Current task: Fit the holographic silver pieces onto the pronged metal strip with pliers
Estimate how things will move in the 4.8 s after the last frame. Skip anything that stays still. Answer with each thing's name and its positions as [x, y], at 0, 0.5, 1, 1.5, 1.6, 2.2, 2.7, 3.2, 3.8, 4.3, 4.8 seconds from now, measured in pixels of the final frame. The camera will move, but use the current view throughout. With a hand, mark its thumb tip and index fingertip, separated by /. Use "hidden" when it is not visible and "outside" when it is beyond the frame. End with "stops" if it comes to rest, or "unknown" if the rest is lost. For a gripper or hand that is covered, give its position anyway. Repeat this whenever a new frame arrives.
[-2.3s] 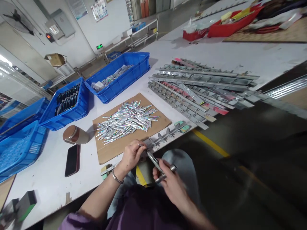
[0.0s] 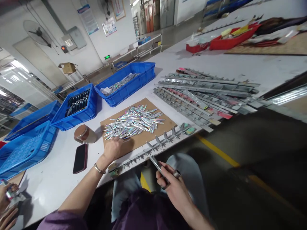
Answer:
metal T-handle tool: [159, 168] [150, 163] [155, 167] [152, 164] [154, 166] [152, 165] [155, 163] [156, 169] [148, 171] [148, 171] [145, 168]
holographic silver piece: [118, 139] [134, 143] [143, 146] [143, 147] [143, 148] stops
holographic silver piece: hidden hidden hidden hidden hidden hidden [130, 127] [124, 145] [123, 147] [132, 151] [137, 151]
left hand: [122, 143]/[123, 144] [139, 144]/[138, 145] [147, 149]/[146, 151] [146, 150]/[146, 151] [146, 150]/[146, 151] [146, 151]/[146, 152] [131, 129]/[132, 130] [126, 139]/[128, 138] [129, 149]/[132, 146] [136, 153]/[137, 155] [139, 155]/[138, 157]
right hand: [162, 166]/[158, 164] [153, 169]/[149, 159] [152, 168]/[152, 160] [153, 169]/[149, 160] [154, 164]/[150, 162] [154, 169]/[149, 158] [154, 166]/[153, 160] [154, 170]/[154, 163] [145, 172]/[145, 165] [149, 171]/[146, 168] [143, 170]/[142, 166]

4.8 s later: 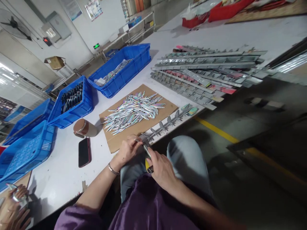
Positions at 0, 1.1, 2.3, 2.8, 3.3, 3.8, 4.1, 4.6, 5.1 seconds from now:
metal T-handle tool: [149, 155] [148, 155] [151, 158] [147, 162] [143, 162] [143, 160] [144, 161] [142, 159] [147, 160]
pronged metal strip: [155, 134] [155, 136] [153, 139] [153, 139] [152, 139] [153, 137] [153, 137] [154, 136] [156, 137]
holographic silver piece: hidden hidden [111, 139] [116, 143] [125, 147] [130, 147] [129, 147] [130, 148] [132, 149]
left hand: [142, 143]/[142, 145] [141, 143]/[142, 145] [112, 138]/[115, 138] [122, 142]/[125, 144] [129, 147]/[132, 148] [134, 149]/[135, 150] [133, 148]/[135, 149] [135, 149]/[136, 148] [124, 141]/[126, 139]
right hand: [147, 157]/[146, 153] [151, 159]/[146, 152] [153, 160]/[151, 155] [150, 161]/[150, 162] [145, 159]/[143, 159] [145, 158]/[139, 165] [143, 164]/[141, 159] [146, 164]/[139, 157] [145, 159]/[145, 155]

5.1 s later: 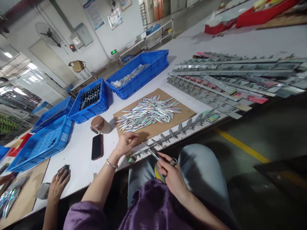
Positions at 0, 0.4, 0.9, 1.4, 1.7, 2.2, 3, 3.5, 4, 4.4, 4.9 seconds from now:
metal T-handle tool: [159, 159] [158, 157] [162, 162] [153, 163] [146, 161] [150, 163] [150, 163] [153, 165] [152, 163] stops
holographic silver piece: hidden hidden [125, 129] [121, 143] [131, 143] [135, 146] [139, 148] stops
left hand: [137, 138]/[139, 136] [133, 121]/[133, 124] [128, 131]/[126, 134] [129, 143]/[131, 143] [137, 147]/[137, 146] [140, 148]/[140, 148] [143, 149]/[143, 150] [142, 149]/[143, 150] [143, 151]/[143, 151] [133, 139]/[136, 139] [131, 133]/[131, 131]
right hand: [158, 157]/[157, 154] [158, 156]/[156, 153] [159, 162]/[158, 158] [153, 161]/[151, 159] [152, 168]/[145, 158] [151, 168]/[148, 157] [152, 167]/[148, 159] [155, 159]/[149, 162] [152, 162]/[151, 160] [155, 160]/[159, 170] [153, 160]/[157, 167]

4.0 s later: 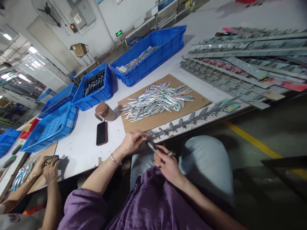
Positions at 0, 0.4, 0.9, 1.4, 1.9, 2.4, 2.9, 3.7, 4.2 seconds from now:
metal T-handle tool: [156, 151] [154, 150] [154, 150] [152, 155] [152, 157] [147, 154] [146, 154] [150, 154] [148, 155]
holographic silver piece: hidden hidden [137, 119] [134, 126] [136, 125] [134, 123] [129, 134] [136, 140] [135, 141]
left hand: [147, 139]/[148, 139] [138, 127]/[141, 127] [135, 121]/[136, 119] [126, 131]/[129, 128] [127, 126]/[129, 126] [134, 125]/[133, 126] [132, 137]/[133, 137] [138, 141]/[139, 142] [138, 142]/[138, 143]
right hand: [156, 150]/[155, 148] [159, 148]/[163, 158] [157, 148]/[161, 155] [153, 153]/[152, 153] [152, 155]/[153, 155] [150, 151]/[151, 156] [146, 158]/[144, 152] [151, 152]/[146, 153] [150, 150]/[146, 157]

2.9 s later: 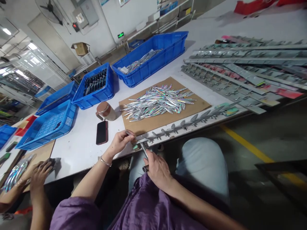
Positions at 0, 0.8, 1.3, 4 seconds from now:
holographic silver piece: [130, 134] [137, 140] [136, 141] hidden
left hand: [133, 136]/[134, 137] [139, 141]/[139, 142] [139, 141]/[139, 142] unknown
right hand: [146, 158]/[144, 152] [152, 152]/[146, 153] [150, 150]/[146, 157] unknown

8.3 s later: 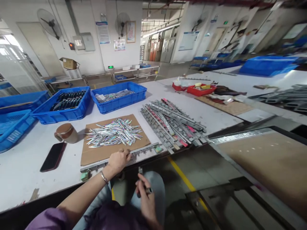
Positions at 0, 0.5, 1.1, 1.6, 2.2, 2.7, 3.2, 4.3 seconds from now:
metal T-handle tool: [142, 179] [136, 191] [139, 192] [154, 174] [157, 158] [154, 158] [159, 159] [156, 156]
pronged metal strip: [124, 161] [125, 160] [130, 158] [130, 158] [131, 155] [131, 153] [131, 154] [128, 155]
holographic silver piece: hidden hidden [135, 134] [124, 129] [147, 140] [149, 142] [151, 144] [151, 144]
left hand: [130, 155]/[128, 153] [130, 162]/[126, 160] [132, 135]/[132, 137] [125, 131]/[126, 131] [149, 139]/[147, 142] [150, 143]/[150, 143] [152, 144]/[152, 146] [152, 145]/[152, 148]
right hand: [140, 181]/[138, 175] [134, 185]/[132, 183] [137, 181]/[134, 180] [152, 173]/[153, 167] [155, 158]/[153, 156] [155, 162]/[154, 154] [162, 158]/[155, 157] [164, 165]/[156, 157]

